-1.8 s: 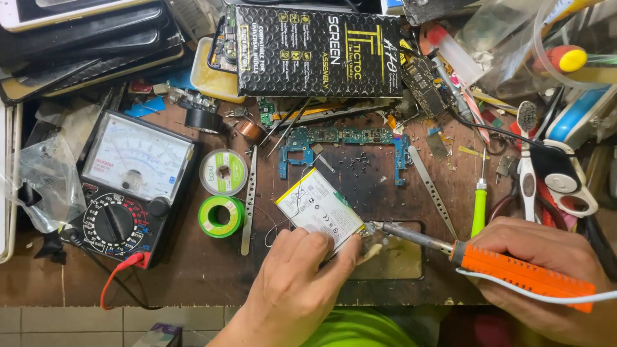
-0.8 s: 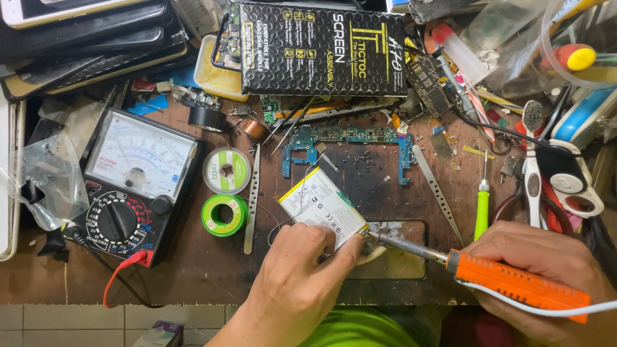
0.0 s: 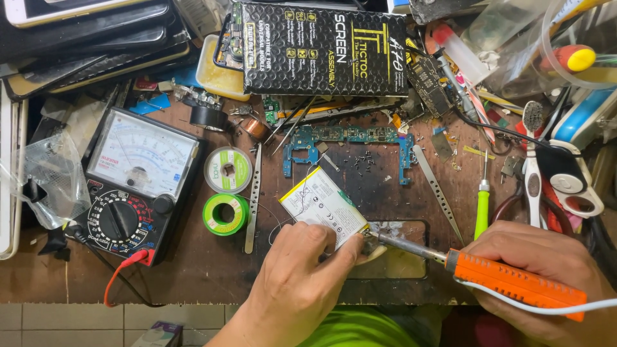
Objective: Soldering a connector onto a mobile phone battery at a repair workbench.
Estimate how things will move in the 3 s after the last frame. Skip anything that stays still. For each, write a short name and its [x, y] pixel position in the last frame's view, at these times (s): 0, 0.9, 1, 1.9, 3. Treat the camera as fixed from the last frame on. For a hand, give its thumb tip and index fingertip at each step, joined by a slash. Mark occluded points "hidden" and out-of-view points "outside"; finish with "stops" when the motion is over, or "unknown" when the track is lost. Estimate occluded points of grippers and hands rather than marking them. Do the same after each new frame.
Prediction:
orange soldering iron: [494, 273] [496, 273] [495, 273] [495, 272] [565, 259]
right hand: [471, 287]/[461, 274] [472, 287]/[464, 275] [471, 287]/[463, 274] [472, 286]/[462, 273] [520, 259]/[505, 250]

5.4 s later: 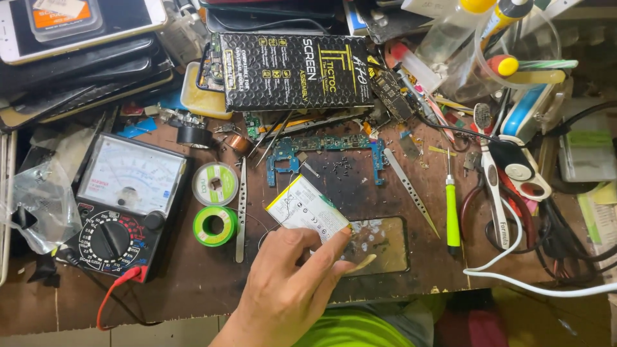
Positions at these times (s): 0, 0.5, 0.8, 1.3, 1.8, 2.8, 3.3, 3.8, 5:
white phone battery with yellow edges: [308, 213] [307, 216] [306, 214] [313, 218] [319, 224] [320, 205] [314, 203] [317, 215] [314, 214]
left hand: [346, 262]/[342, 232] [343, 286]/[329, 235] [306, 272]/[320, 239] [311, 256]/[307, 238] [309, 278]/[325, 200] [317, 185]/[330, 176] [314, 185]/[324, 176] [313, 186]/[319, 185] [313, 190]/[322, 179]

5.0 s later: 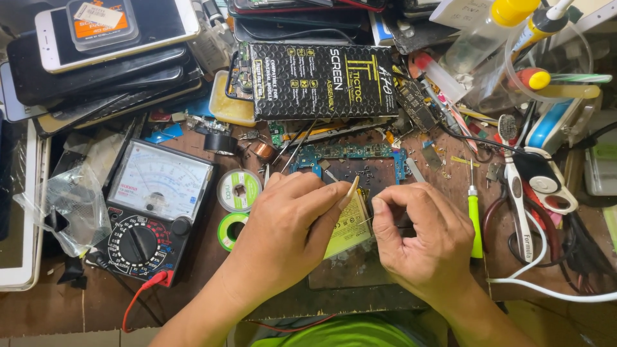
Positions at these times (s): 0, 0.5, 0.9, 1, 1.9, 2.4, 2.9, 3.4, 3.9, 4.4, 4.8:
white phone battery with yellow edges: [342, 224] [341, 223] [339, 224] [339, 224] [341, 225] [340, 219] [349, 234] [355, 257] [411, 241] [439, 225] [395, 242]
left hand: [342, 200]/[350, 189] [342, 201]/[349, 195] [341, 201]/[348, 196] [341, 201]/[347, 198] [340, 201]/[346, 196] [337, 195]/[340, 191] [340, 209]/[365, 206] [367, 249]/[368, 232] [365, 262]/[346, 218] [337, 301]/[273, 276] [299, 260]/[243, 253]
right hand: [381, 199]/[382, 204] [379, 203]/[380, 208] [376, 207]/[379, 211] [378, 204]/[381, 208] [383, 201]/[386, 205] [380, 242]/[383, 239] [430, 299]/[415, 291] [365, 272]/[402, 218] [441, 258]/[458, 216] [473, 250]/[485, 213] [424, 261]/[430, 239]

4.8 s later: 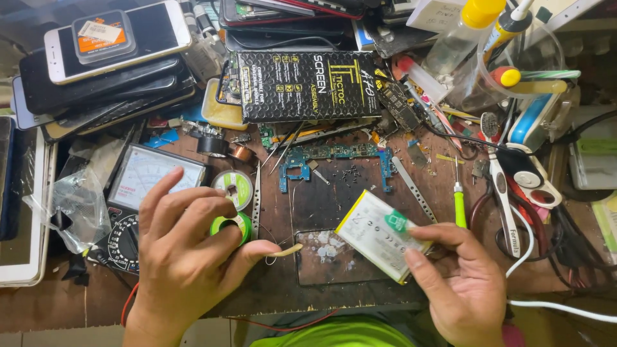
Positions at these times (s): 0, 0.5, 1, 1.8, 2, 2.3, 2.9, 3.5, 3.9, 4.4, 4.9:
white phone battery with yellow edges: [383, 236] [357, 221] [349, 226] [293, 216] [326, 228] [334, 218] [338, 211] stops
perforated metal tweezers: [418, 197] [418, 197] [418, 197] [418, 197] [418, 197] [418, 197] [418, 197] [421, 192] [434, 183] stops
left hand: [284, 250]/[232, 245] [368, 289]/[345, 234] [357, 271]/[347, 226] [303, 263]/[289, 221] [336, 275]/[323, 235] [343, 260]/[334, 227] [347, 252]/[337, 229] [343, 259]/[334, 237] [354, 255]/[343, 229] [223, 211]/[218, 202] [293, 147]/[286, 165]
right hand: [411, 254]/[416, 233] [380, 259]/[385, 230] [375, 267]/[378, 239] [417, 239]/[421, 218] [419, 236]/[423, 215] [418, 231]/[421, 213] [427, 209]/[436, 196] [436, 212]/[445, 194] [455, 209]/[476, 192] [442, 212]/[459, 194] [435, 213]/[458, 202]

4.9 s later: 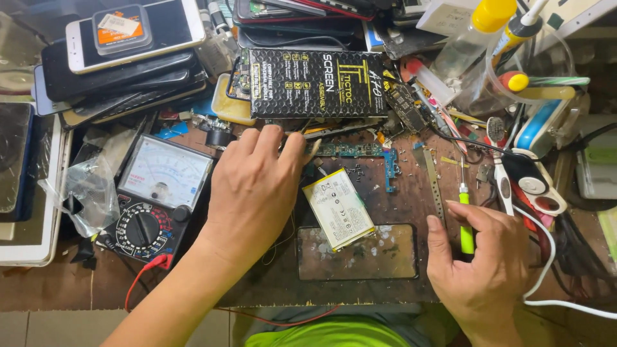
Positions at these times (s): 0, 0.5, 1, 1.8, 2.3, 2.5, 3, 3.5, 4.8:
plain steel tweezers: [296, 138] [302, 135] [307, 141] [502, 206] [463, 211] [463, 211] [460, 209] [448, 218] [424, 219]
left hand: [296, 144]/[289, 161] [292, 144]/[276, 158] [267, 181]/[255, 185] [368, 257]/[365, 238] [363, 257]/[363, 240] [362, 257]/[363, 244] [366, 255]/[356, 241] [362, 257]/[347, 244] [363, 259]/[345, 248]
right hand: [435, 216]/[457, 205] [430, 217]/[456, 208] [434, 220]/[448, 211] [474, 206]/[464, 201] [429, 206]/[428, 205] [428, 204]/[426, 203] [427, 203]/[425, 204] [413, 220]/[412, 218] [399, 224]/[390, 223]

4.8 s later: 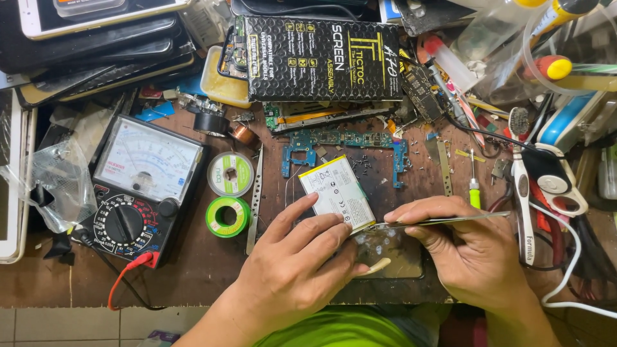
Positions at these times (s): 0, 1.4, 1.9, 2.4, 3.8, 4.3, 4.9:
orange soldering iron: hidden hidden hidden outside [497, 296] [494, 295] [492, 294]
plain steel tweezers: [439, 221] [301, 244] [314, 252] [328, 255] [332, 241] stops
left hand: [372, 266]/[351, 251] [323, 247]/[334, 239] [342, 248]/[348, 240] [346, 253]/[347, 246] [354, 241]/[350, 234] stops

